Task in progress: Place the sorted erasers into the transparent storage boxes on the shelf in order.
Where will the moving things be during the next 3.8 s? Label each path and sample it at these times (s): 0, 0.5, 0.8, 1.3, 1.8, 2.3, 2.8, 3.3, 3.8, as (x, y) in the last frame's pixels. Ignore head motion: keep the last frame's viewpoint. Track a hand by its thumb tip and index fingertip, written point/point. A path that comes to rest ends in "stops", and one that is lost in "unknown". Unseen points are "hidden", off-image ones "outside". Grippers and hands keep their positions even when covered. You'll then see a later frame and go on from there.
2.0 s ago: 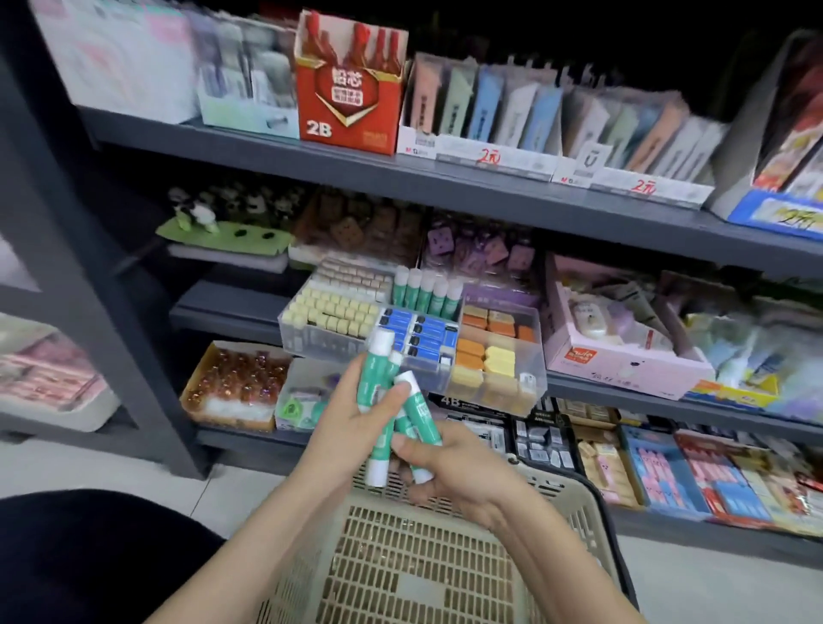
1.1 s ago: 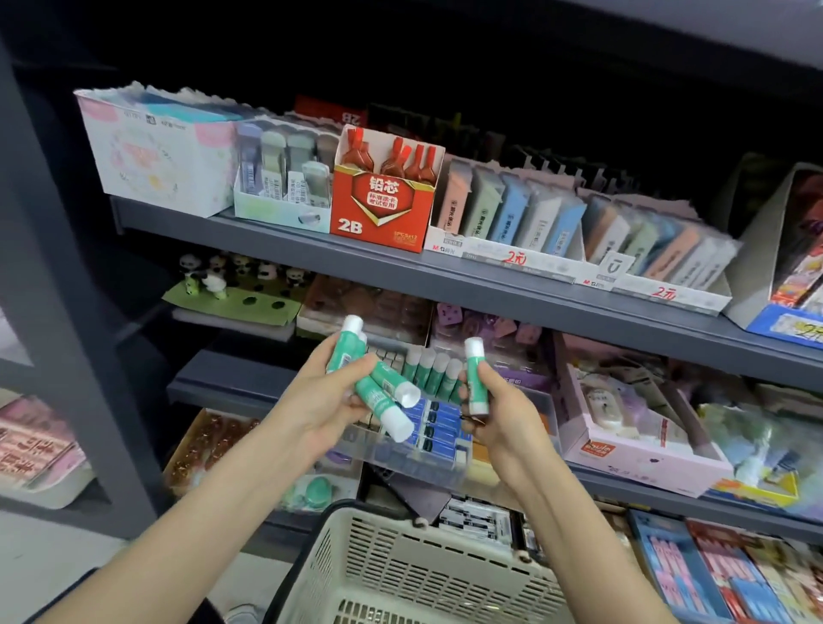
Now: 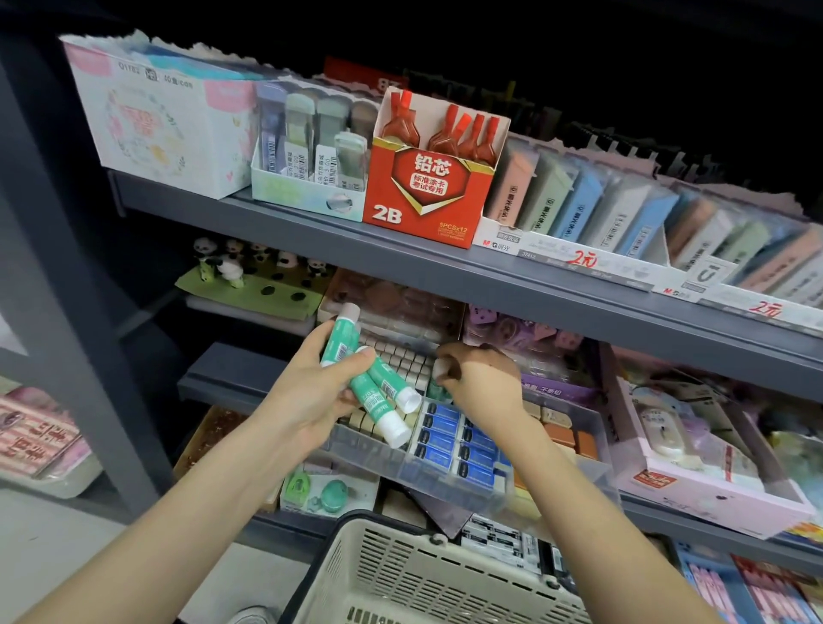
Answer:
green and white stick eraser: (391, 381) (413, 386) (456, 410) (467, 376) (456, 384) (461, 385) stops
green and white stick eraser: (379, 409) (406, 416) (441, 444) (422, 408) (421, 405) (456, 433) (478, 393) (479, 393) hidden
green and white stick eraser: hidden hidden hidden hidden hidden hidden (430, 367) (448, 377) (520, 391)
green and white stick eraser: (341, 340) (370, 341) (418, 353) (387, 331) (386, 329) (426, 343) (410, 348) (429, 360) (460, 368)
left hand: (374, 347)/(358, 316) (404, 355)/(392, 332) (449, 368)/(439, 329) (414, 344)/(404, 339) (414, 340)/(404, 339) (449, 359)/(447, 349) (432, 360)/(428, 356) (448, 381)/(449, 374) (479, 388)/(479, 387)
right hand: (445, 359)/(438, 351) (415, 384)/(418, 377) (443, 403)/(433, 372) (473, 365)/(474, 350) (448, 375)/(452, 350) (449, 416)/(453, 360) (480, 382)/(484, 363) (473, 403)/(482, 371) (527, 378)/(522, 377)

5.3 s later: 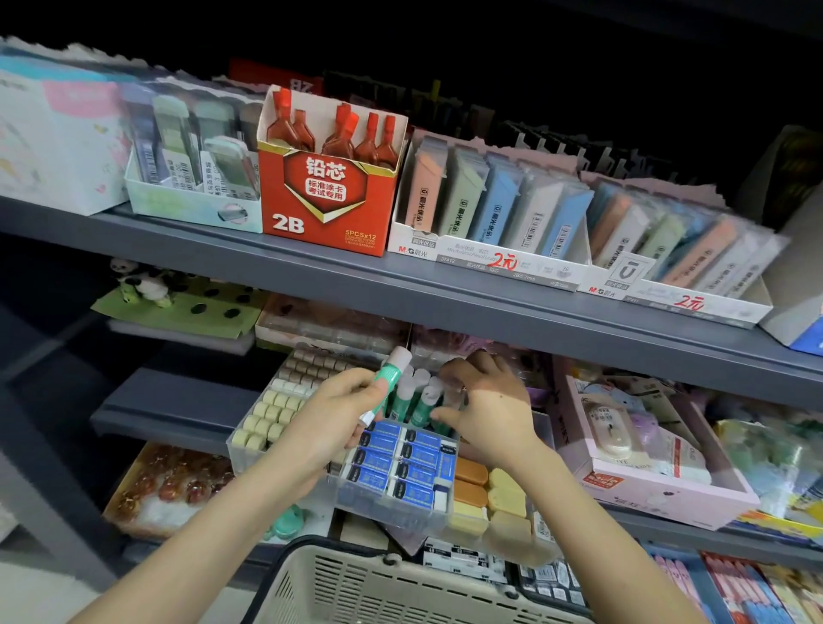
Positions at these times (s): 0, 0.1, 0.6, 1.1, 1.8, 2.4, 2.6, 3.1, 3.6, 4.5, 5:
green and white stick eraser: (426, 403) (425, 405) (440, 402) (444, 428) (425, 402) (433, 405) stops
green and white stick eraser: (385, 382) (383, 382) (366, 392) (405, 398) (375, 399) (395, 400) (434, 400) (460, 401) (469, 438) (474, 415) (442, 396)
left hand: (385, 378)/(393, 397) (383, 380)/(389, 400) (385, 391)/(382, 390) (424, 413)/(431, 415) (381, 396)/(373, 390) (413, 415)/(391, 411) (446, 416)/(425, 409) (434, 382)/(438, 367) (428, 395)/(429, 389) (415, 392)/(428, 385) (418, 390)/(426, 386)
right hand: (432, 424)/(443, 385) (425, 404)/(430, 372) (460, 393)/(464, 383) (433, 467)/(432, 392) (424, 383)/(422, 369) (434, 380)/(436, 373) (428, 414)/(429, 380) (472, 378)/(477, 381) (497, 441)/(492, 432) (463, 427)/(468, 416) (439, 388)/(444, 387)

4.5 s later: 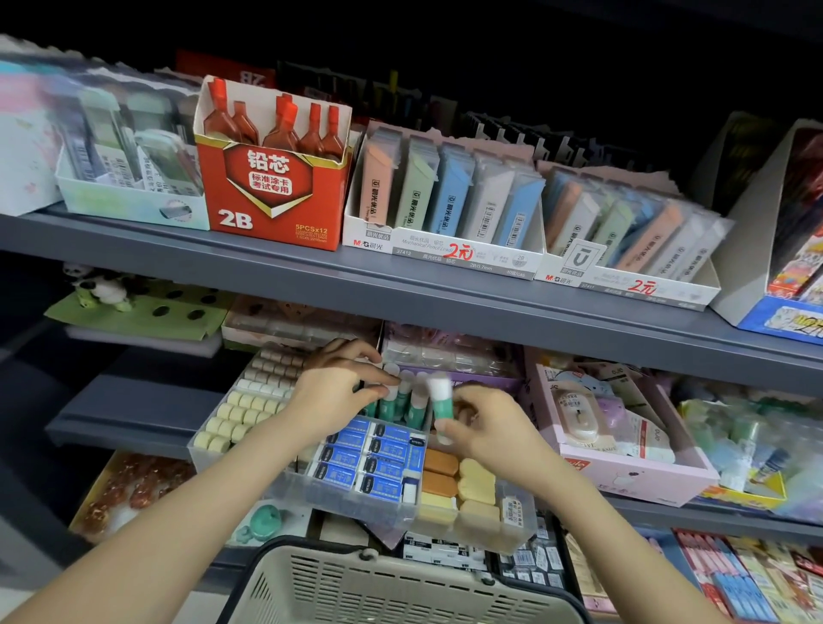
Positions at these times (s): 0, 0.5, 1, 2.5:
clear compartment storage box: (366, 448) (366, 448) (366, 448) (381, 432)
green and white stick eraser: (442, 407) (411, 390) (403, 400) (424, 390)
left hand: (385, 387)/(397, 380) (388, 385)/(396, 380) (389, 398)/(400, 385) (312, 454)/(251, 383)
right hand: (432, 419)/(437, 408) (408, 381)/(413, 381) (406, 424)/(410, 387) (474, 491)/(493, 422)

